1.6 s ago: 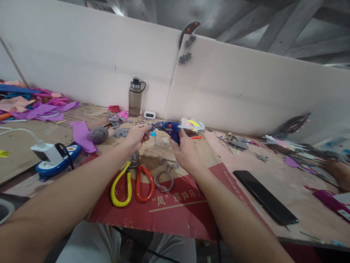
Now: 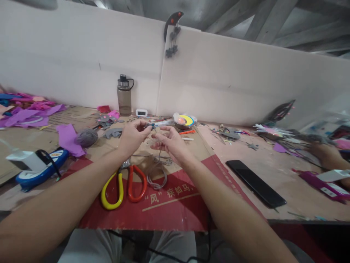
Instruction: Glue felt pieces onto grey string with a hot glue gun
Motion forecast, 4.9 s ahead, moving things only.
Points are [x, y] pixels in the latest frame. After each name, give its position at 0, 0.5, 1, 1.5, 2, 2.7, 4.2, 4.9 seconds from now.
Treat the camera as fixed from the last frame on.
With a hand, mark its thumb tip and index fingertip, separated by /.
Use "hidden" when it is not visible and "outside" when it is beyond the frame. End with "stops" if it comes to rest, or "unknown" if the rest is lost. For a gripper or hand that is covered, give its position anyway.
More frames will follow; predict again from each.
small blue and grey felt piece: [153, 126] [156, 131] [158, 134] [158, 133] [156, 132] [158, 134] stops
left hand: [153, 127]/[151, 128] [157, 130]/[154, 133] [158, 134]/[155, 134] [158, 134]/[155, 135] [157, 133]/[153, 134] [158, 135]/[155, 135] [162, 137]/[159, 139] [158, 135]/[155, 136]
right hand: [158, 133]/[162, 128] [164, 132]/[163, 132] [164, 131]/[163, 134] [164, 131]/[163, 131] [164, 133]/[162, 134] stops

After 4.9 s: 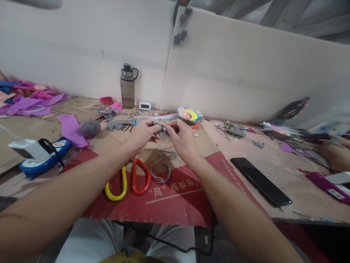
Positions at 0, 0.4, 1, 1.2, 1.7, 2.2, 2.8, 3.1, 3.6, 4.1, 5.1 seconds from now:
small blue and grey felt piece: [163, 129] [164, 130] [165, 129] [165, 130] [164, 130] [163, 132] [162, 128] [163, 128] [165, 131] [164, 132] [119, 109]
grey string: [161, 167] [161, 167] [161, 167] [161, 167] [161, 167] [161, 167] [161, 167] [161, 167] [161, 167] [161, 167] [165, 155]
left hand: [163, 128]/[160, 129] [165, 128]/[161, 128] [167, 129]/[163, 129] [165, 128]/[162, 128] [166, 127]/[162, 126] [166, 125]/[164, 129] [162, 124]/[160, 127] [164, 124]/[162, 129] [165, 128]/[164, 128] [165, 129]/[165, 130] [118, 107]/[117, 107]
right hand: [168, 126]/[167, 128] [166, 126]/[166, 129] [168, 126]/[169, 127] [168, 127]/[169, 125] [169, 128]/[167, 130] [167, 130]/[162, 131] [167, 127]/[167, 129] [167, 126]/[169, 126] [168, 128]/[168, 130] [169, 129]/[169, 132] [160, 137]/[157, 138]

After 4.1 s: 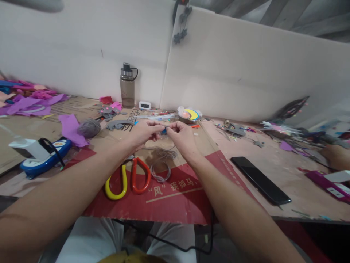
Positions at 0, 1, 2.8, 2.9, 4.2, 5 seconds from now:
blue hot glue gun: hidden hidden [187, 112] [188, 106] [171, 121] [170, 123]
small blue and grey felt piece: [164, 131] [119, 109] [148, 123] [147, 123] [148, 119] [148, 118]
grey string: [161, 167] [165, 154] [167, 172] stops
left hand: [165, 128]/[164, 129] [117, 106]/[117, 106] [149, 119]/[148, 122] [149, 119]/[148, 122] [149, 116]/[146, 119] [149, 116]/[147, 119]
right hand: [168, 128]/[169, 131] [159, 136]/[156, 138] [183, 123]/[183, 117] [183, 122]/[183, 116] [169, 132]/[168, 128] [168, 133]/[168, 123]

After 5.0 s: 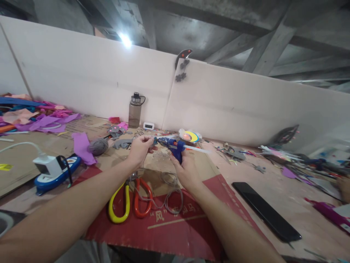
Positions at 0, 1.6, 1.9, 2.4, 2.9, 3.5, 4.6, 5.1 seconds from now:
blue hot glue gun: [174, 146] [174, 147] [185, 145] [176, 155] hidden hidden hidden hidden
small blue and grey felt piece: [155, 140] [155, 140] [154, 142] [161, 142] [160, 139] [163, 144] [169, 149] [169, 149]
left hand: [156, 138]/[153, 141] [156, 138]/[153, 141] [154, 139]/[153, 140] [159, 141]/[159, 142] [158, 139]/[158, 138] [164, 142]/[162, 143] [168, 147]/[167, 149] [170, 150]/[168, 150]
right hand: [172, 155]/[172, 145] [172, 156]/[172, 148] [182, 149]/[180, 148] [179, 152]/[183, 155] [161, 144]/[167, 139] [167, 145]/[168, 147] [170, 148]/[171, 148] [172, 148]/[173, 151]

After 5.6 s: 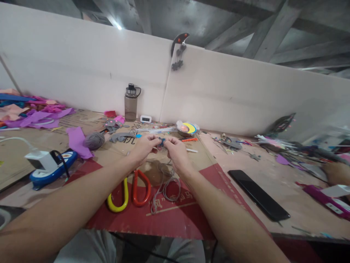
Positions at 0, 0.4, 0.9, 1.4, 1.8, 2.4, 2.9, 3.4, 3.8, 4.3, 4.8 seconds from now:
blue hot glue gun: hidden hidden hidden hidden hidden hidden hidden hidden hidden [176, 148] [182, 139]
small blue and grey felt piece: [162, 142] [163, 142] [163, 142] [163, 143] [166, 142] [165, 142] [164, 142] [162, 142] [158, 137] stops
left hand: [163, 141]/[162, 143] [164, 141]/[161, 143] [161, 139]/[162, 141] [158, 133]/[161, 140] [155, 133]/[159, 140] [158, 133]/[158, 138] [160, 137]/[161, 141] [162, 139]/[159, 142] [156, 135]/[155, 137] [154, 134]/[152, 135] [154, 135]/[153, 135]
right hand: [164, 142]/[166, 143] [166, 142]/[168, 144] [166, 142]/[170, 145] [166, 142]/[171, 144] [169, 141]/[175, 143] [168, 143]/[174, 145] [167, 143]/[172, 144] [166, 142]/[169, 144] [164, 138]/[165, 141] [177, 154]/[182, 154] [185, 151]/[187, 146]

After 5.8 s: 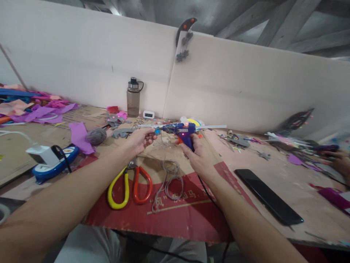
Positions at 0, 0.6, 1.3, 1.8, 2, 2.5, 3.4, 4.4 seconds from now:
blue hot glue gun: [183, 132] [181, 133] [180, 136] [179, 137] [179, 137] [171, 142] [194, 130] [186, 147]
right hand: [182, 144]/[182, 134] [180, 144]/[181, 134] [180, 146]/[179, 134] [180, 147]/[178, 140] [180, 147]/[179, 139] [178, 152]/[171, 138] [190, 140]/[193, 134] [191, 147]/[193, 148]

